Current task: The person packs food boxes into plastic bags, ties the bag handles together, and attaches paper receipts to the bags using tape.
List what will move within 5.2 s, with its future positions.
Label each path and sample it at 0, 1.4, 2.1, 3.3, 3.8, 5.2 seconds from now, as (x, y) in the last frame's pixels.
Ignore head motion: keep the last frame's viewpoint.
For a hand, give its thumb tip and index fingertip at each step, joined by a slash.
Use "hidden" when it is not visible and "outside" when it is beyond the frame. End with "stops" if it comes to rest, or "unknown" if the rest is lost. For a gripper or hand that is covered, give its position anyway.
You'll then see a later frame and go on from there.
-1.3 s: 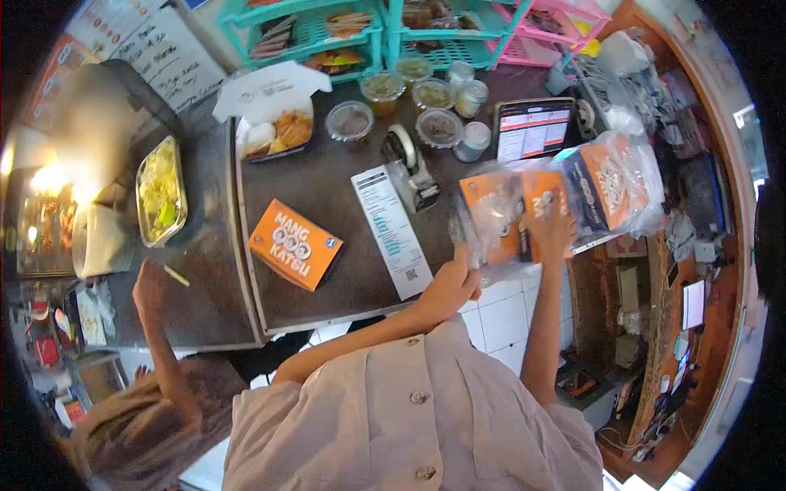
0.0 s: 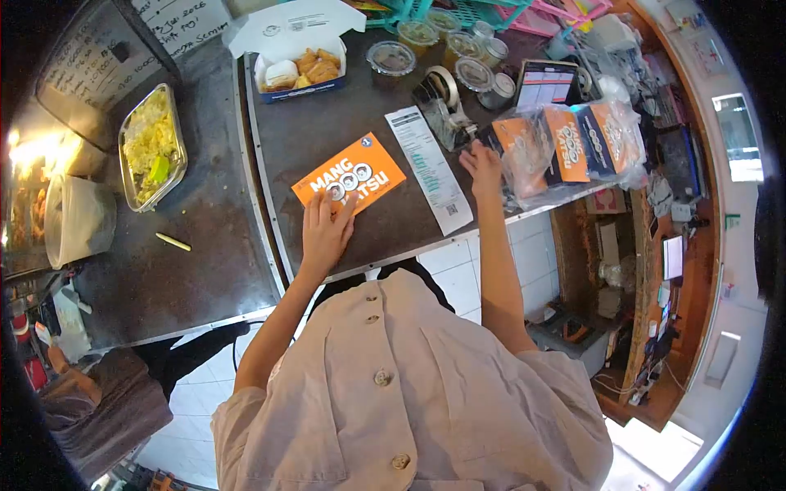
orange Mang Katsu food box: (349, 179) (342, 171) (559, 213) (533, 147) stops
orange Mang Katsu food box: (298, 61) (298, 61) (298, 61) (298, 61) (301, 62) (341, 170)
left hand: (349, 219)/(354, 195) (343, 236)/(343, 236) (509, 169)/(500, 143) (262, 74)/(251, 75) (264, 87)/(264, 94) (301, 191)/(290, 178)
right hand: (481, 142)/(474, 145) (364, 199)/(316, 164) (580, 210)/(587, 179) (577, 138)/(572, 131) (432, 137)/(425, 141) (384, 157)/(385, 138)

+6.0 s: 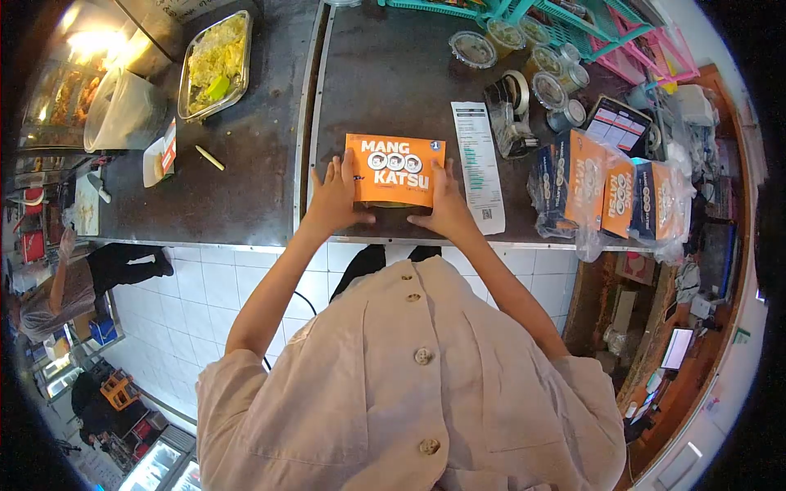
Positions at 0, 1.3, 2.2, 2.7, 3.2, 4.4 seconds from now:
orange Mang Katsu food box: (394, 171) (399, 162) (418, 146) (415, 146) (440, 158) (626, 199)
left hand: (367, 211)/(345, 153) (388, 201)/(402, 175) (421, 185)/(425, 158) (410, 177)/(421, 158) (440, 265)/(443, 263) (615, 223)/(622, 210)
right hand: (414, 213)/(436, 162) (522, 132)/(529, 131) (461, 161)/(453, 177) (444, 182)/(461, 174) (437, 201)/(435, 119) (624, 209)/(621, 205)

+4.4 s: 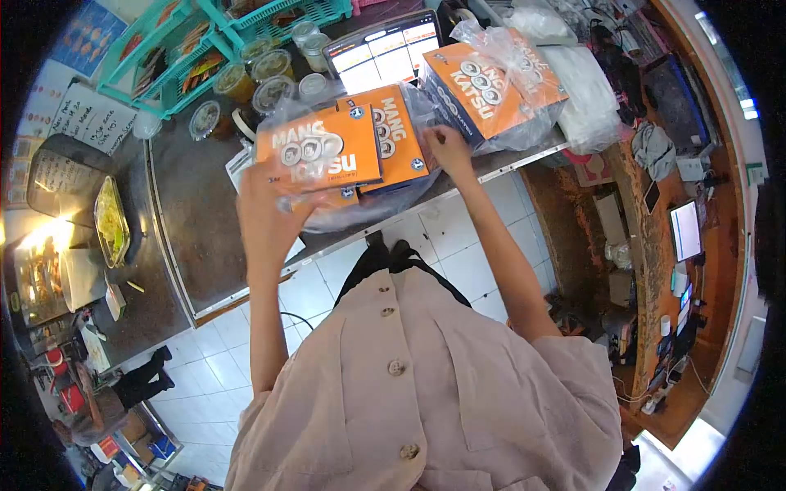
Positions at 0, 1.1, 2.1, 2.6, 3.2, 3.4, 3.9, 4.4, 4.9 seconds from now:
orange Mang Katsu food box: (317, 150) (362, 121) stops
clear plastic carrier bag: (350, 166) (322, 166) (349, 122) stops
bunch of clear plastic gloves: hidden (524, 23) (507, 11) (537, 16) (512, 33) (538, 43) (537, 32) (549, 44) (540, 52)
left hand: (302, 191)/(282, 178) (214, 290)/(198, 244) outside outside outside outside outside (547, 11)/(553, 2) (549, 23)/(546, 11)
right hand: (429, 133)/(431, 130) (541, 10)/(543, 12) outside/(538, 1) outside (539, 6)/(541, 6) outside (535, 16)/(534, 11) outside outside

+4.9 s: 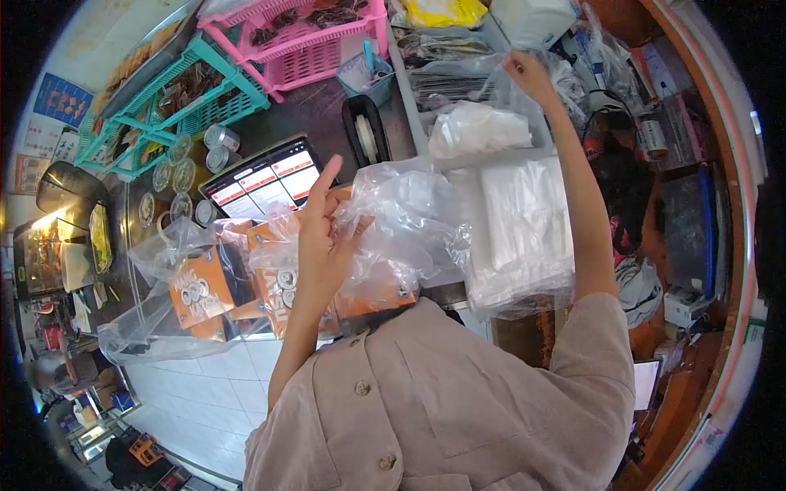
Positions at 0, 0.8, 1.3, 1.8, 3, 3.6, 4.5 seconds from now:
clear plastic carrier bag: (190, 295) (190, 295) (199, 317) (225, 302) (177, 327) (260, 294) (221, 308)
bunch of clear plastic gloves: (403, 223) (315, 282) (262, 334) (258, 340) hidden (171, 379) (171, 379)
left hand: (369, 217)/(366, 196) (244, 377)/(191, 345) (178, 401)/(176, 394) (177, 409)/(175, 394) (112, 382)/(106, 345) (216, 349)/(220, 345) (194, 365)/(148, 329)
right hand: (504, 67)/(506, 62) (321, 273)/(319, 231) (217, 352)/(211, 340) (220, 368)/(221, 356) (124, 327)/(111, 298) (273, 311)/(281, 299) (197, 343)/(186, 306)

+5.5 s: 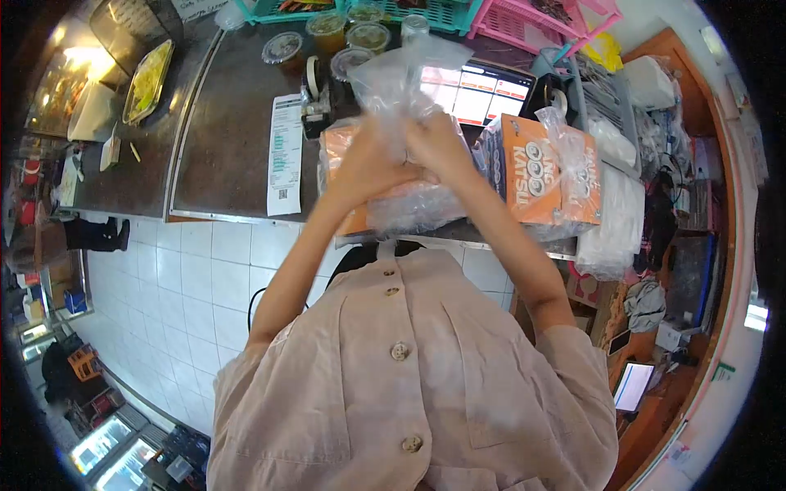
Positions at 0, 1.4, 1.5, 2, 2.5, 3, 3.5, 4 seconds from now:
clear plastic carrier bag: (395, 153) (396, 159) (397, 164) (415, 177) (425, 142) (413, 148) (420, 159) (425, 160)
thin cable tie: hidden hidden hidden hidden hidden hidden (571, 47) (489, 64)
left hand: (417, 150)/(389, 105) (421, 162)/(387, 123) (417, 156)/(388, 121) (398, 148)/(382, 123) (408, 142)/(400, 144) (384, 145)/(375, 141) (374, 161)/(386, 145) (381, 150)/(396, 134)
right hand: (397, 109)/(398, 115) (379, 170)/(383, 145) (420, 195)/(415, 161) (410, 158)/(399, 148) (494, 62)/(493, 69) (551, 54)/(550, 51) (567, 45)/(568, 44) (495, 70)/(490, 68)

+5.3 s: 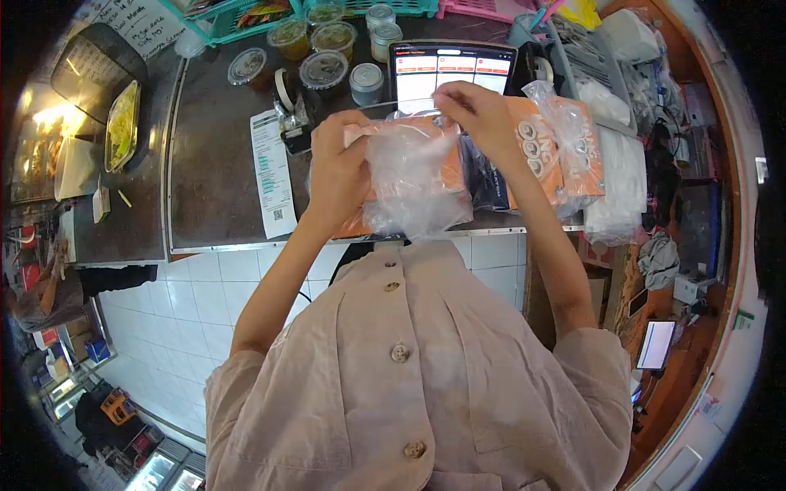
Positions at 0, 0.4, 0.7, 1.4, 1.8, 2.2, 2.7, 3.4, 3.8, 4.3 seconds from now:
clear plastic carrier bag: (403, 176) (395, 176) (389, 172) (390, 170) (390, 173) (390, 169) (391, 170) (391, 178) (379, 169) (379, 169)
thin cable tie: (403, 108) (384, 134) (384, 139) (383, 149) (394, 150) (395, 149) (395, 149) (402, 147) hidden hidden
long paper receipt: (273, 173) (273, 173) (273, 173) (273, 173) (273, 173) (273, 173) (273, 173) (273, 173) (273, 173) (240, 189)
left hand: (365, 158)/(371, 146) (364, 145)/(374, 136) (373, 143)/(365, 127) (372, 164)/(374, 159) (393, 162)/(386, 155) (392, 161)/(387, 157) (392, 159)/(385, 156) (393, 157)/(393, 150) (242, 137)/(240, 136) (243, 152)/(231, 145)
right hand: (433, 109)/(431, 105) (407, 138)/(398, 122) (408, 155)/(402, 138) (398, 157)/(391, 148) (405, 154)/(399, 143) (407, 152)/(401, 146) (406, 152)/(402, 146) (416, 149)/(421, 150) (383, 159)/(383, 150) (264, 143)/(289, 125)

